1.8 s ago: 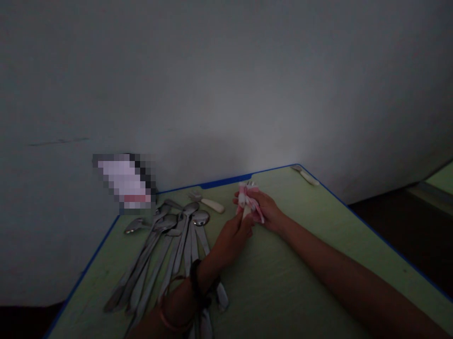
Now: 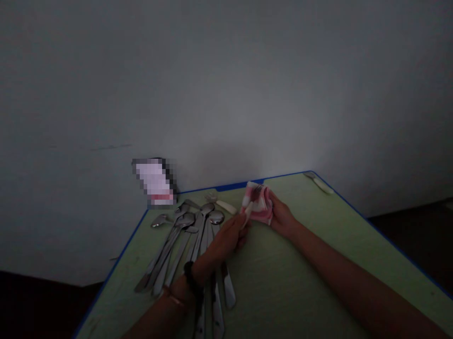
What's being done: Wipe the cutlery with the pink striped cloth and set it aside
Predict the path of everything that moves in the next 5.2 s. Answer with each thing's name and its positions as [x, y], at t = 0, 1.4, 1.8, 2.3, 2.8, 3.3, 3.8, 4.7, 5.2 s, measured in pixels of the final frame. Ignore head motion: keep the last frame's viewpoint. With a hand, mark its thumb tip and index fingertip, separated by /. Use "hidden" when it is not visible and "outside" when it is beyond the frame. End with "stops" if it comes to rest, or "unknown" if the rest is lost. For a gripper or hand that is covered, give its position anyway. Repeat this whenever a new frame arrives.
small fork with cream handle: [249, 208] [237, 201] [226, 201] [217, 201] [223, 202] [232, 205] [230, 200] [255, 216] [249, 207]
pink and white striped cloth: [258, 203] [256, 205] [253, 209] [250, 214] [255, 208] [258, 212] [255, 204] [258, 207] [257, 201]
left hand: [245, 215]/[249, 227] [238, 216]/[244, 215] [243, 220]/[241, 208] [237, 216]/[238, 209] [240, 217]/[243, 212] [243, 228]/[252, 220] [238, 226]/[249, 224] [255, 235]/[264, 239] [250, 227]/[256, 226]
right hand: [265, 191]/[258, 192] [262, 200]/[253, 193] [262, 199]/[251, 191] [260, 200]/[250, 193] [264, 195]/[254, 187] [268, 191]/[254, 188] [259, 198]/[254, 194] [260, 195]/[251, 196] [271, 190]/[257, 191]

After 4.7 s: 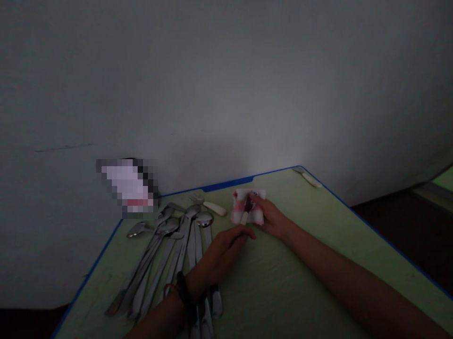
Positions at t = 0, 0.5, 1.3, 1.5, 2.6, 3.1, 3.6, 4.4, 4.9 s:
small fork with cream handle: [245, 217] [238, 208] [240, 223] [240, 223] [240, 223] [241, 222] stops
left hand: [245, 237]/[255, 241] [240, 229]/[246, 227] [247, 242]/[252, 245] [247, 242]/[252, 245] [247, 243]/[252, 245] stops
right hand: [249, 194]/[240, 196] [261, 187]/[247, 190] [243, 207]/[244, 203] [243, 207]/[244, 202] [243, 207]/[243, 203] [245, 210]/[245, 204] [248, 211]/[247, 206] [255, 188]/[241, 199] [254, 192]/[246, 201]

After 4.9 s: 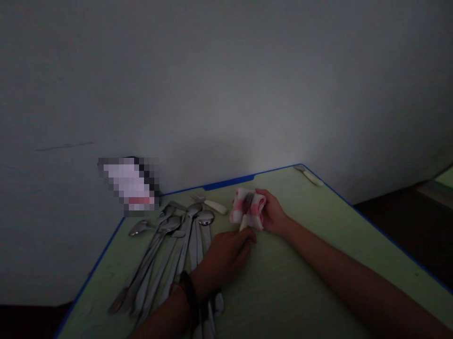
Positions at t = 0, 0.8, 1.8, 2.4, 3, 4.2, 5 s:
small fork with cream handle: [245, 219] [245, 217] hidden [245, 219] [238, 210] [240, 207] [240, 207]
right hand: [255, 190]/[247, 200] [260, 186]/[243, 192] [266, 186]/[249, 186] [264, 186]/[245, 189] [257, 190]/[243, 191] [249, 195]/[245, 199] [246, 196]/[240, 203]

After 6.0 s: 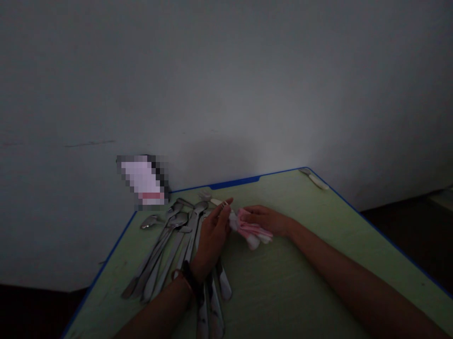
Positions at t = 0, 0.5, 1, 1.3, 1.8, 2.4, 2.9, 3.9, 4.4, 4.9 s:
small fork with cream handle: [247, 225] [230, 212] [232, 205] [239, 204] [247, 211] stops
pink and white striped cloth: [251, 229] [251, 209] [251, 200] [256, 198] [250, 199] [245, 198] [246, 203] [250, 197] stops
left hand: [232, 208]/[235, 203] [221, 207]/[219, 206] [232, 209]/[223, 207] [230, 211]/[239, 213] [245, 222]/[245, 238] [242, 219]/[243, 235] [246, 224]/[245, 238] [243, 222]/[242, 240] stops
right hand: [242, 218]/[240, 222] [251, 198]/[247, 201] [255, 190]/[250, 193] [258, 188]/[254, 192] [256, 190]/[252, 191] [253, 196]/[248, 194] [248, 204]/[246, 198] [253, 192]/[249, 194] [252, 194]/[247, 195] [251, 195]/[247, 196]

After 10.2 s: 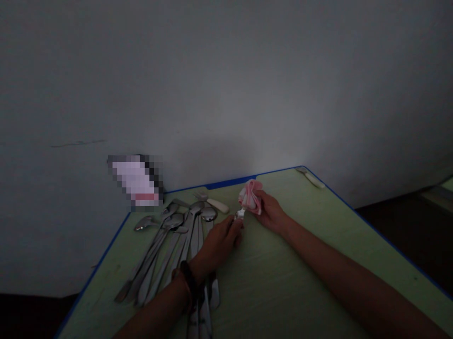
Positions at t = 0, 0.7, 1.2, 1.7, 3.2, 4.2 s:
pink and white striped cloth: [251, 196] [242, 206] [241, 208] [240, 207] [243, 205] [249, 200]
right hand: [252, 191]/[248, 190] [241, 208]/[238, 201] [239, 213]/[237, 211] [239, 207]/[237, 210] [243, 202]/[239, 204] [252, 188]/[246, 192]

